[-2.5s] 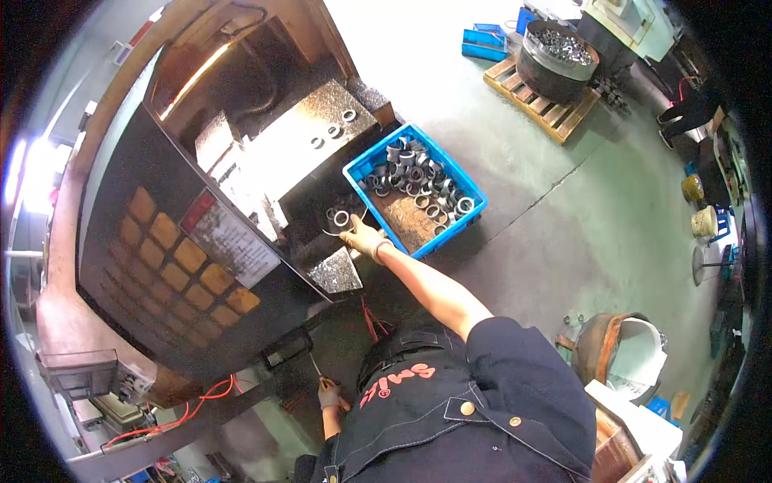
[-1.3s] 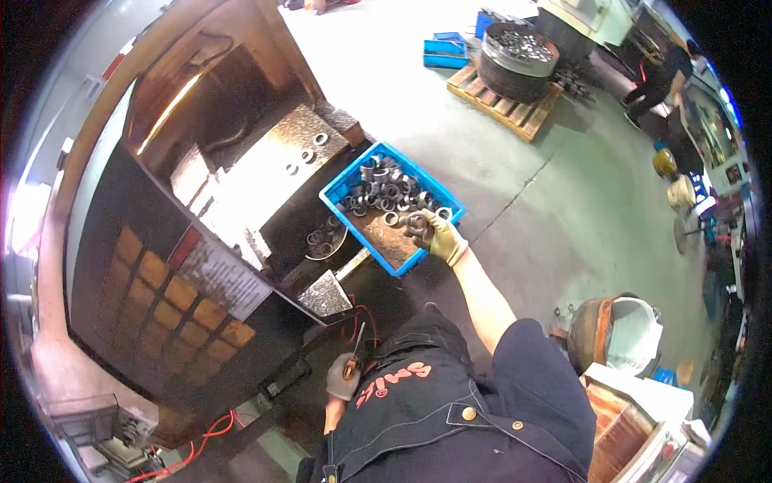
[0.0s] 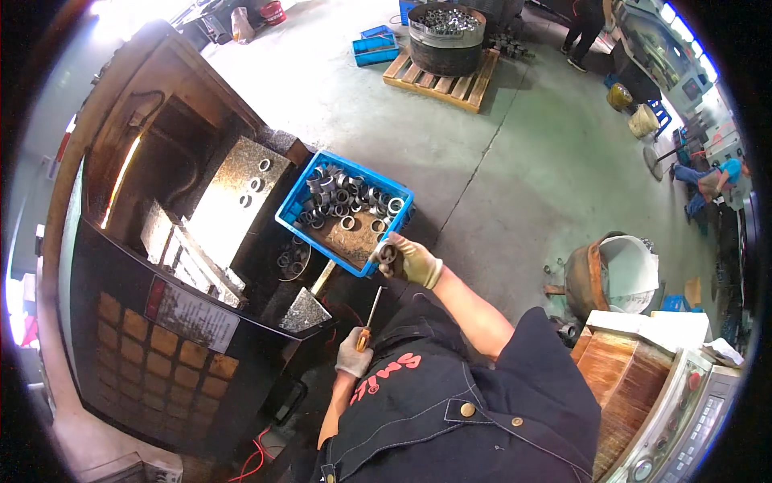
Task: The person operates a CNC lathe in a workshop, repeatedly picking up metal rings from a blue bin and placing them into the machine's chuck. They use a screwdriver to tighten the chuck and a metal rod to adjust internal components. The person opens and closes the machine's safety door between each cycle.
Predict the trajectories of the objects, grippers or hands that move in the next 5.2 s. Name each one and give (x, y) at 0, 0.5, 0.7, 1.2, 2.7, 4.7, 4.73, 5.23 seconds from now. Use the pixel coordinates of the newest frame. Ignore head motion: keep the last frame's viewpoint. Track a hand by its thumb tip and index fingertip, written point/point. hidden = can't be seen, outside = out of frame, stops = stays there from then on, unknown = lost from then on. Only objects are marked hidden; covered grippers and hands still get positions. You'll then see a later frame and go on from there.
orange-handled screwdriver: (368, 326) (377, 324) (383, 335) (368, 360) (322, 432) (171, 316) (170, 316) (198, 362)
black sliding lathe door with amber grid window: (163, 360) (163, 360) (163, 360) (163, 360) (160, 410) (89, 402) stops
metal ring: (387, 255) (391, 253) (387, 263) (357, 272) hidden (253, 324) (251, 327) (183, 332)
left hand: (368, 346)/(367, 332) (376, 344)/(375, 331) (381, 355)/(379, 341) (372, 380)/(368, 365) (339, 439)/(326, 433) (176, 325)/(179, 328) (177, 325)/(179, 328) (207, 364)/(204, 365)
right hand: (397, 231)/(383, 251) (390, 248)/(385, 247) (386, 268)/(382, 260) (350, 263)/(350, 265) (260, 345)/(260, 343) (247, 310)/(253, 317) (244, 313)/(250, 320) (181, 338)/(185, 336)

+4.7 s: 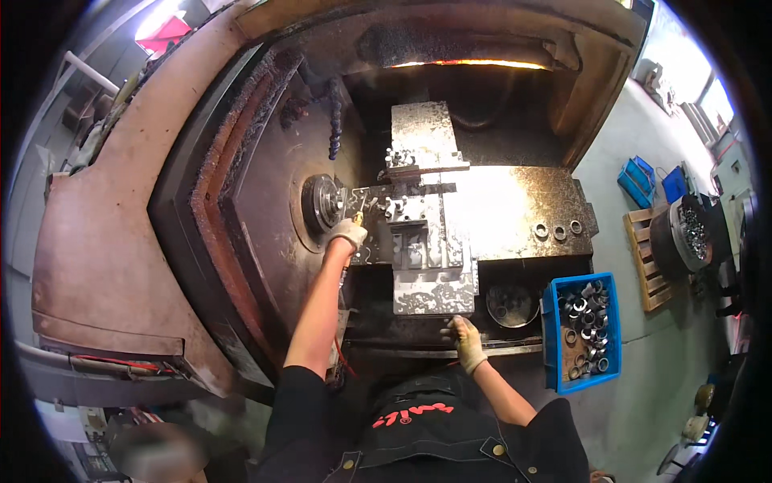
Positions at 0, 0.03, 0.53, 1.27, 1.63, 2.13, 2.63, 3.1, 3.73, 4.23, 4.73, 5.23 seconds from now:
orange-handled screwdriver: (359, 214) (360, 214) (344, 286) (340, 278) (342, 260) (354, 275) (344, 260) (341, 295) (343, 279) (339, 283) (343, 290) (341, 391)
metal ring: (450, 331) (446, 331) (363, 255) hidden hidden hidden (357, 229) (344, 249) (359, 243) (345, 237) (348, 213) (340, 201)
metal ring: (344, 202) (344, 202) (344, 202) (344, 201) (354, 198) (357, 206) (362, 216) (353, 234) (359, 226) (358, 246) hidden hidden
left hand: (358, 229)/(352, 230) (359, 231)/(354, 231) (354, 300)/(346, 293) (345, 295)/(338, 292) (346, 281)/(339, 278) (355, 294)/(346, 292) (345, 280)/(338, 279) (354, 307)/(350, 307) (348, 296)/(343, 295) (347, 300)/(341, 300) (352, 304)/(344, 297) (356, 397)/(348, 393)
right hand: (461, 317)/(454, 323) (457, 316)/(450, 323) (363, 256)/(363, 255) (338, 193)/(347, 190) (350, 195)/(345, 195) (352, 198)/(346, 208) (346, 221)/(349, 220) (351, 234)/(352, 239) (355, 227)/(351, 228) (351, 230)/(344, 223) (344, 218)/(346, 208) (339, 205)/(343, 195)

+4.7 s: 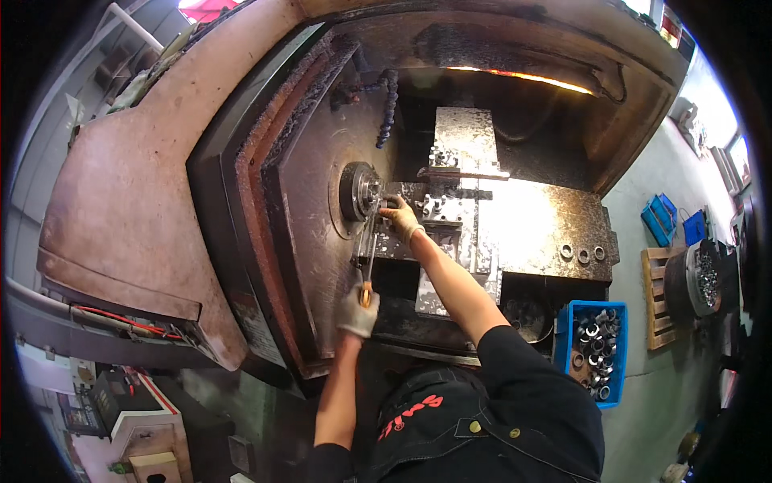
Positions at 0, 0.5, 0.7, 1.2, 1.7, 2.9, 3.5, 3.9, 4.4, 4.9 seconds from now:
orange-handled screwdriver: (368, 280) (347, 382) (353, 379) (352, 388) (226, 393) (208, 362) (228, 352) (222, 352) (337, 430) (453, 461)
black sliding lathe door with amber grid window: (222, 208) (222, 208) (222, 208) (222, 208) (222, 208) (222, 208) (203, 336) (205, 376) outside outside
metal ring: (388, 203) (380, 189) (380, 187) (374, 189) (376, 185) (375, 190) (361, 202) (361, 202) hidden hidden
left hand: (375, 295)/(367, 287) (362, 390)/(354, 384) (364, 389)/(357, 383) (363, 400)/(355, 394) (238, 403)/(222, 391) (221, 374)/(201, 352) (233, 364)/(216, 346) (230, 370)/(219, 352) (344, 444)/(343, 438) (439, 472)/(446, 463)
right hand: (379, 208)/(382, 198) (374, 194)/(379, 185) (376, 197)/(380, 185) (375, 193)/(378, 186) (382, 184)/(381, 184) (387, 196)/(389, 183) (327, 391)/(322, 368) (317, 391)/(323, 366) (364, 408)/(368, 387) (520, 431)/(515, 429)

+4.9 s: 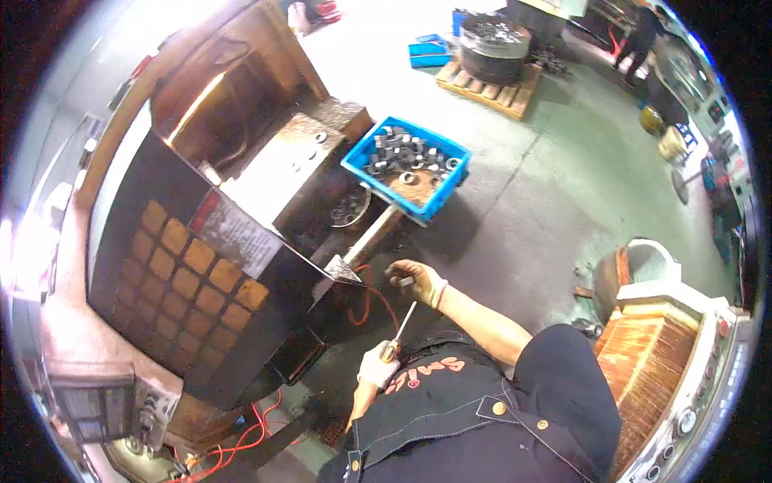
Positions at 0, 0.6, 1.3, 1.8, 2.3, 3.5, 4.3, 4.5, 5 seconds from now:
orange-handled screwdriver: (396, 339) (461, 324) (452, 383) (435, 424) (427, 464) (479, 389) (484, 304) (478, 324) (487, 316)
metal ring: (404, 281) (521, 297) (497, 390) (455, 441) (438, 466) hidden hidden hidden outside
left hand: (396, 358)/(394, 346) (440, 339)/(446, 328) (433, 385)/(444, 378) (419, 422)/(429, 415) (420, 458)/(430, 454) (472, 385)/(477, 381) (474, 308)/(482, 305) (467, 329)/(475, 326) (475, 322)/(483, 321)
right hand: (398, 263)/(394, 267) (533, 280)/(529, 285) (506, 383)/(506, 380) (459, 437)/(463, 434) (441, 471)/(448, 469) outside outside outside outside

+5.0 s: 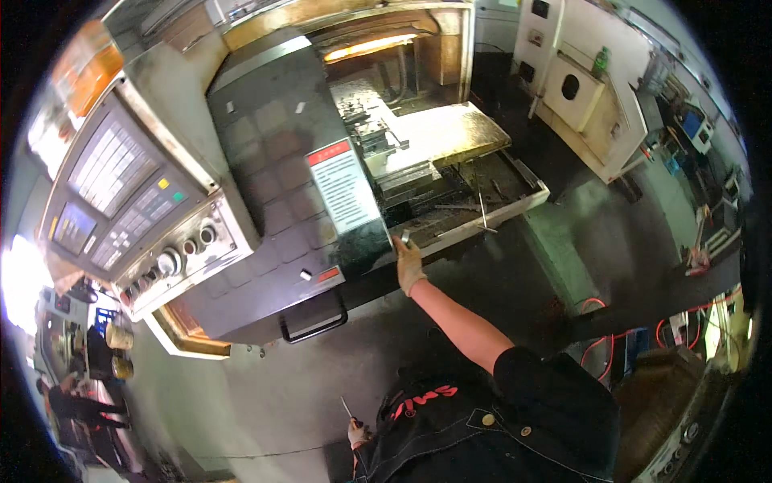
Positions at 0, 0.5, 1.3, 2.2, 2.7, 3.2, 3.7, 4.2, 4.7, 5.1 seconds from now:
orange-handled screwdriver: (352, 418) (356, 395) (394, 293) (363, 241) (338, 245) (340, 224) (316, 210) (315, 178) (320, 192) (334, 202)
grey sliding lathe door with grid window and white label: (296, 199) (262, 196) (244, 145) stops
metal ring: (405, 238) (370, 253) (339, 174) (398, 228) (342, 181) (319, 149) (320, 149) (322, 149) (323, 150) (324, 143)
metal ring: hidden hidden (315, 141) (315, 141) (315, 141) (315, 141) (310, 159) (331, 135) (331, 127) hidden
left hand: (365, 420)/(358, 414) (366, 399)/(361, 393) (402, 301)/(393, 297) (369, 253)/(362, 251) (352, 252)/(342, 252) (348, 231)/(338, 234) (329, 215)/(321, 219) (323, 189)/(316, 194) (331, 202)/(325, 207) (344, 210)/(340, 209)
right hand: (399, 234)/(394, 239) (357, 257)/(354, 258) (340, 185)/(344, 182) (391, 234)/(394, 237) (342, 176)/(340, 183) (308, 155)/(313, 149) (307, 165)/(307, 170) (322, 154)/(320, 159) (321, 150)/(320, 150) (320, 147)/(320, 144)

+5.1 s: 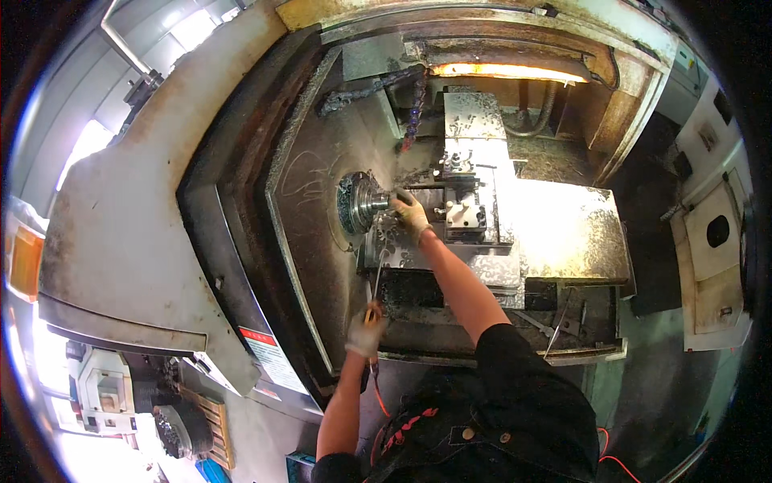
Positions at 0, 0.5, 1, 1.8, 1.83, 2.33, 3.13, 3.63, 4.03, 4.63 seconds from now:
orange-handled screwdriver: (374, 301) (338, 434) (224, 414) (212, 395) (213, 394) (228, 394) (250, 391) (356, 445) (414, 482) (392, 465)
grey sliding lathe door with grid window and white label: (238, 260) (238, 260) (238, 260) (238, 260) (238, 260) (238, 260) (223, 397) (237, 450) outside (404, 428)
metal ring: (397, 197) (388, 204) (399, 198) (389, 204) (392, 204) (382, 205) hidden hidden hidden hidden
left hand: (380, 317)/(379, 310) (352, 432)/(349, 422) (232, 416)/(222, 403) (226, 402)/(203, 377) (226, 402)/(203, 377) (232, 395)/(215, 386) (259, 402)/(244, 387) (365, 456)/(357, 450) outside/(418, 482) (400, 477)/(394, 472)
right hand: (390, 200)/(394, 189) (383, 207)/(389, 194) (395, 196)/(398, 182) (384, 210)/(389, 192) (384, 210)/(390, 192) (366, 252)/(370, 226) (338, 408)/(346, 391) (363, 412)/(360, 398) (430, 426)/(434, 411) (539, 411)/(542, 400)

